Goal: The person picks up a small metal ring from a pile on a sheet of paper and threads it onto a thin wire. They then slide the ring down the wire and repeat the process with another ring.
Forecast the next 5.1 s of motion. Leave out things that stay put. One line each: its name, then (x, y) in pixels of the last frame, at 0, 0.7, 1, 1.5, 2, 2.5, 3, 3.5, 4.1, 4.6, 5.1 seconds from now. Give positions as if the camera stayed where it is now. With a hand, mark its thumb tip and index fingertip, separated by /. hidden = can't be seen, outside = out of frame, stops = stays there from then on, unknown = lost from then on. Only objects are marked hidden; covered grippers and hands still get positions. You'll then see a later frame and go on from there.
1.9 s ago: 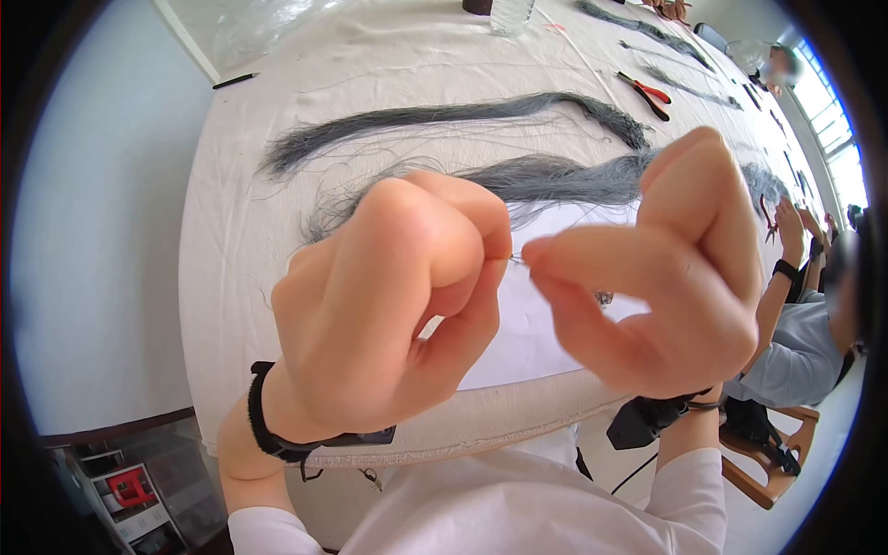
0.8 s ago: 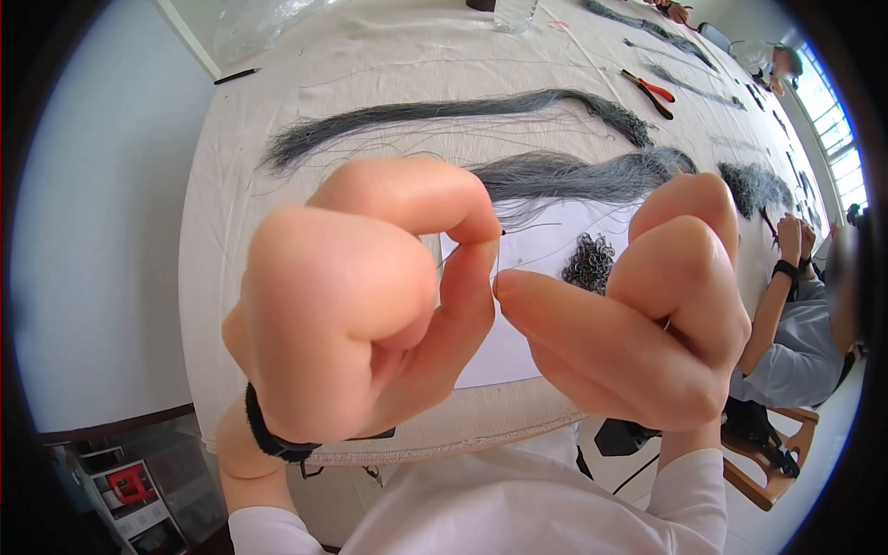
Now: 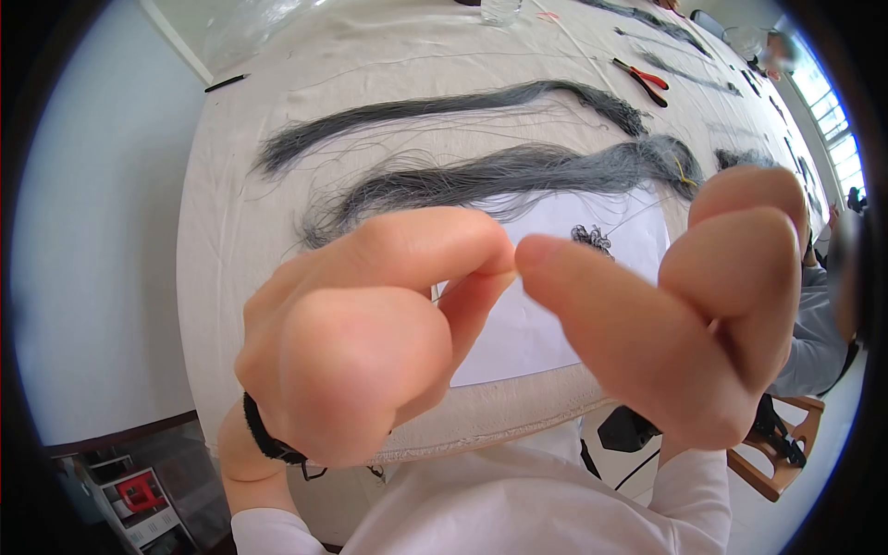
small dark metal hook: (490, 244) (501, 252) (491, 238) (534, 285) (494, 237) (537, 289) (503, 258) (532, 297) (490, 252) (530, 322) (525, 310)
thin gray wire strand: (486, 257) (492, 260) (480, 270) (523, 255) (478, 271) (536, 265) (519, 267) (533, 268) (520, 261) (524, 296) (536, 300)
left hand: (486, 245)/(425, 284) (421, 249)/(309, 310) (421, 250)/(326, 310) (438, 278)/(382, 349) (427, 250)/(375, 297) (451, 294)/(414, 355) (425, 269)/(321, 366) (447, 288)/(410, 353) (427, 252)/(333, 344) (448, 324)/(358, 367) (458, 316)/(301, 388)
right hand: (537, 341)/(535, 262) (507, 256)/(497, 229) (509, 313)/(498, 302) (544, 209)/(549, 197) (509, 289)/(504, 281) (566, 211)/(575, 192) (517, 288)/(514, 286) (566, 229)/(573, 216) (509, 296)/(509, 301) (558, 250)/(563, 245) (514, 285)/(510, 273)

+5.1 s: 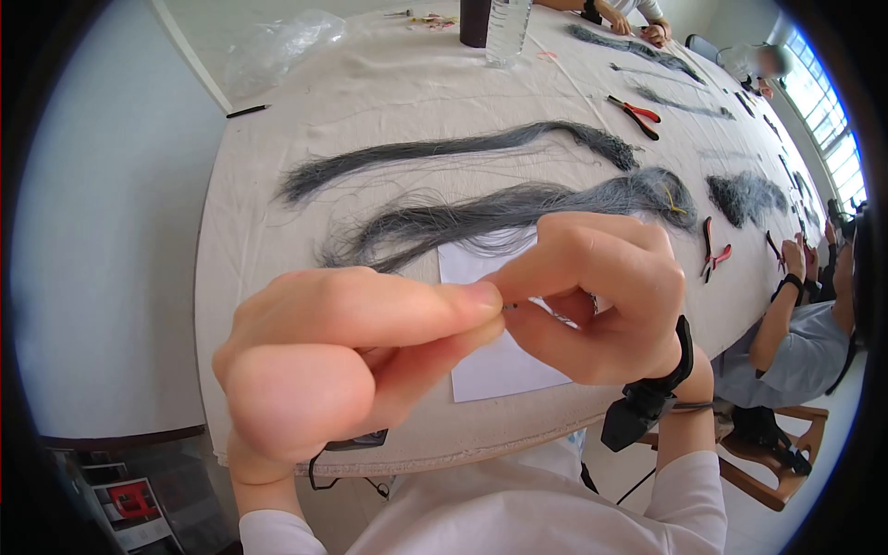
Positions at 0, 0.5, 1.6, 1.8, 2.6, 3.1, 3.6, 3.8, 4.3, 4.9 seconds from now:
small dark metal hook: (508, 305) (501, 298) (501, 289) (514, 302) (534, 322) (509, 309) (529, 343) (527, 352) (490, 306) (474, 295)
thin gray wire strand: (519, 304) (515, 306) (509, 294) (524, 307) (523, 307) (527, 313) (535, 315) (529, 323) (515, 294) (563, 234)
left hand: (463, 318)/(364, 343) (460, 289)/(418, 318) (438, 283)/(394, 334) (446, 292)/(418, 342) (488, 334)/(471, 369) (467, 312)/(376, 380) (441, 328)/(394, 399) (471, 338)/(438, 416) (451, 310)/(413, 351) (483, 310)/(415, 357)
right hand: (506, 298)/(501, 286) (522, 325)/(523, 322) (501, 325)/(512, 313) (524, 329)/(532, 317) (546, 284)/(550, 265) (506, 315)/(504, 296) (511, 379)/(542, 354) (545, 377)/(566, 346) (548, 310)/(527, 270) (552, 297)/(538, 284)

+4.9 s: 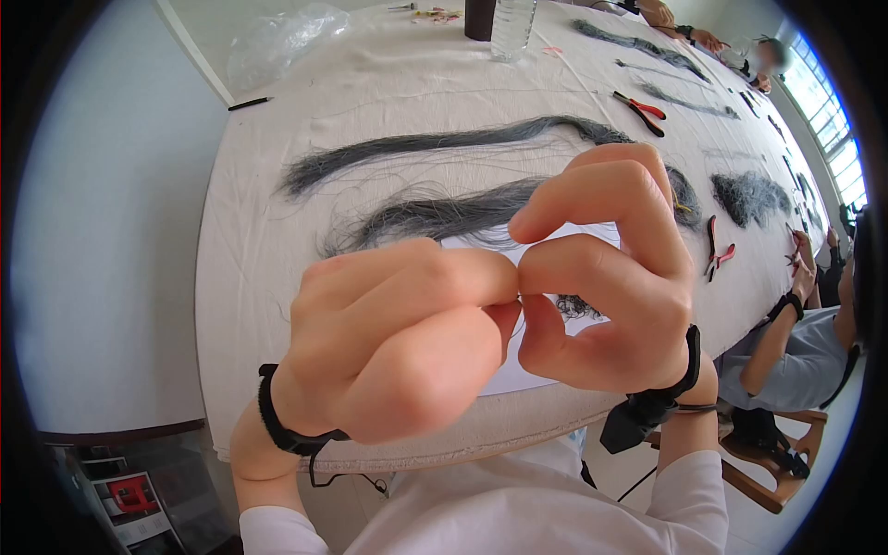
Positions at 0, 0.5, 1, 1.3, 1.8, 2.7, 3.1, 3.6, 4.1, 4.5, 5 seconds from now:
small dark metal hook: (482, 291) (467, 280) (480, 269) (503, 280) (481, 259) (518, 264) (521, 268) (529, 279) (532, 274) (504, 258) (521, 280)
thin gray wire strand: (572, 230) (598, 195) (500, 255) (507, 265) (561, 206) (525, 255) (547, 238) (557, 239) (573, 239) (565, 228) (539, 257)
left hand: (489, 306)/(420, 354) (437, 257)/(373, 313) (449, 259)/(401, 304) (474, 271)/(431, 315) (449, 268)/(403, 258) (483, 275)/(431, 265) (492, 273)/(418, 255) (511, 292)/(404, 250) (516, 278)/(408, 238) (483, 247)/(416, 236) (479, 240)/(435, 223)
right hand: (560, 294)/(547, 280) (767, 105)/(771, 93) (687, 174)/(651, 78) (540, 267)/(515, 250) (666, 133)/(647, 130) (547, 249)/(543, 243) (586, 212)/(577, 198) (607, 177)/(602, 160) (639, 185)/(632, 160) (653, 204)/(646, 182) (703, 243)/(656, 272)

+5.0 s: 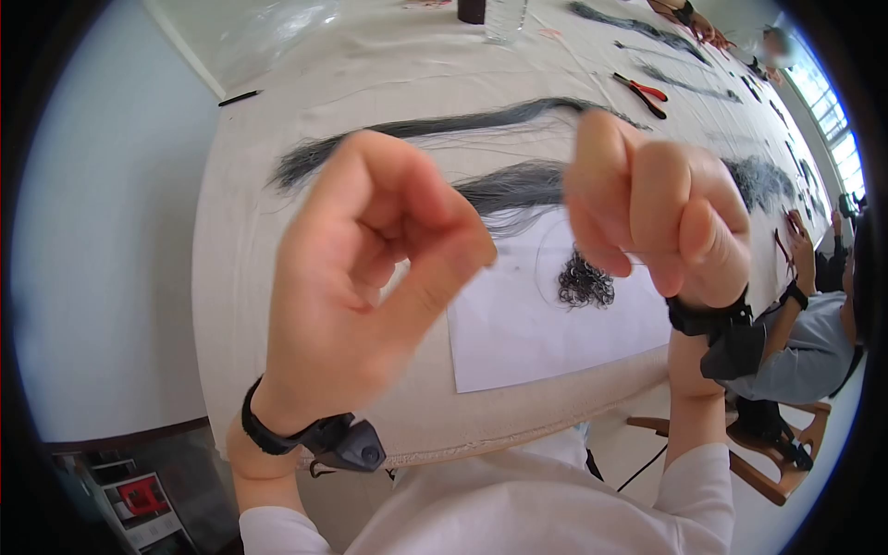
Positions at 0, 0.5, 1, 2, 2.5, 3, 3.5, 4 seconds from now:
small dark metal hook: (515, 272) (529, 287) (529, 329) (528, 324) (513, 323) (524, 289) hidden hidden
thin gray wire strand: (533, 248) (568, 250) (573, 274) (568, 265) (561, 251) (533, 231) (490, 218) (455, 209)
left hand: (465, 230)/(414, 213) (513, 294)/(515, 301) (525, 334)/(490, 346) (522, 325)/(492, 356) (492, 331)/(456, 349) (499, 289)/(495, 329) (505, 279)/(513, 310) (325, 122)/(349, 141)
right hand: (723, 233)/(666, 264) (693, 86)/(674, 192) (621, 160)/(575, 204) (552, 172)/(541, 211) (635, 174)/(604, 230) (636, 220)/(629, 213) (537, 261)/(534, 246) (527, 257)/(527, 250)

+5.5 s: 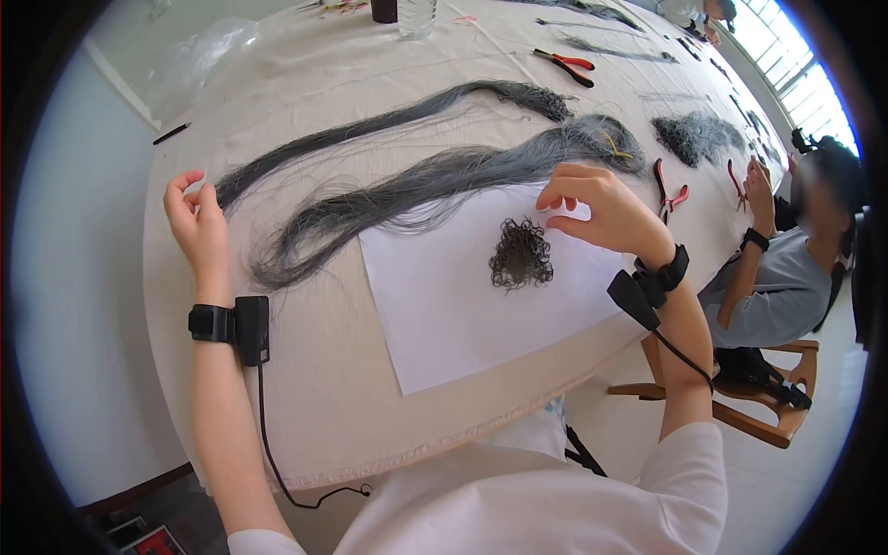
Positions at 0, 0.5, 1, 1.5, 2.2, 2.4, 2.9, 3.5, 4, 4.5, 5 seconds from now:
small dark metal hook: hidden hidden hidden hidden hidden (524, 220) (526, 217) (435, 227) (352, 183) (348, 176) (344, 177)
thin gray wire strand: hidden hidden hidden hidden hidden hidden hidden (461, 169) (411, 113) (369, 171) (345, 158)
left hand: (204, 186)/(199, 175) (213, 190)/(209, 179) (208, 188)/(205, 179) (208, 191)/(208, 183) (212, 189)/(210, 181) (215, 188)/(213, 180) (214, 190)/(212, 180) (389, 240)/(418, 222) (354, 208)/(361, 187) (352, 195)/(360, 179) (344, 199)/(359, 184)
right hand: (556, 222)/(551, 211) (587, 191)/(588, 187) (558, 105)/(557, 101) (830, 152)/(827, 163) (544, 211)/(541, 204) (534, 216)/(534, 206) (536, 213)/(539, 207) (430, 192)/(435, 191) (435, 91)/(421, 144) (393, 194)/(406, 216) (404, 241)/(387, 229)

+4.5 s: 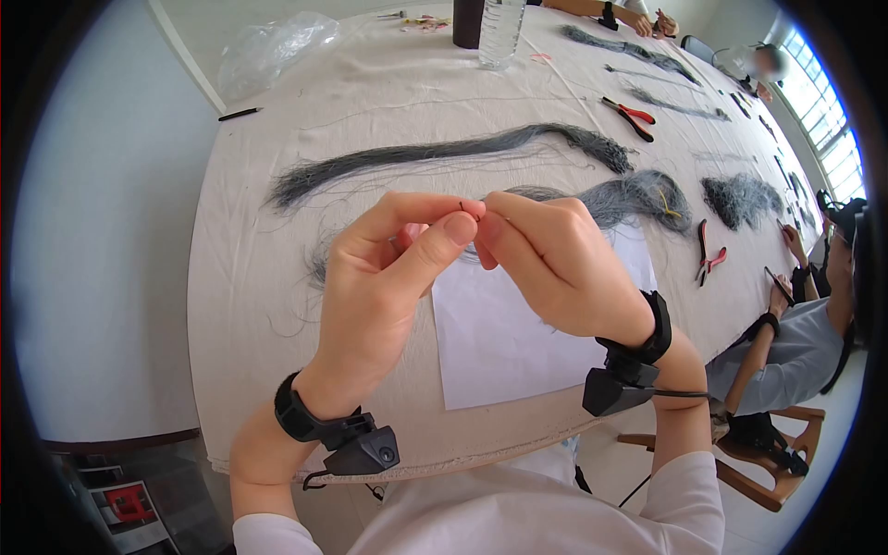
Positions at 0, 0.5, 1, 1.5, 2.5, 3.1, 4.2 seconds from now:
small dark metal hook: (461, 205) (459, 206) (497, 263) (499, 274) (488, 237) (476, 236) (339, 145)
thin gray wire strand: (473, 203) (454, 187) (493, 242) (501, 265) (494, 236) (494, 234) (506, 117)
left hand: (463, 224)/(470, 210) (457, 226)/(470, 216) (490, 267)/(492, 266) (494, 281)/(499, 282) (469, 245)/(428, 222) (457, 237)/(413, 218) (327, 148)/(303, 147)
right hand: (495, 229)/(497, 248) (489, 270)/(475, 257) (549, 258)/(503, 204) (517, 268)/(510, 255) (507, 246)/(507, 227) (523, 237)/(525, 220) (746, 103)/(741, 120)

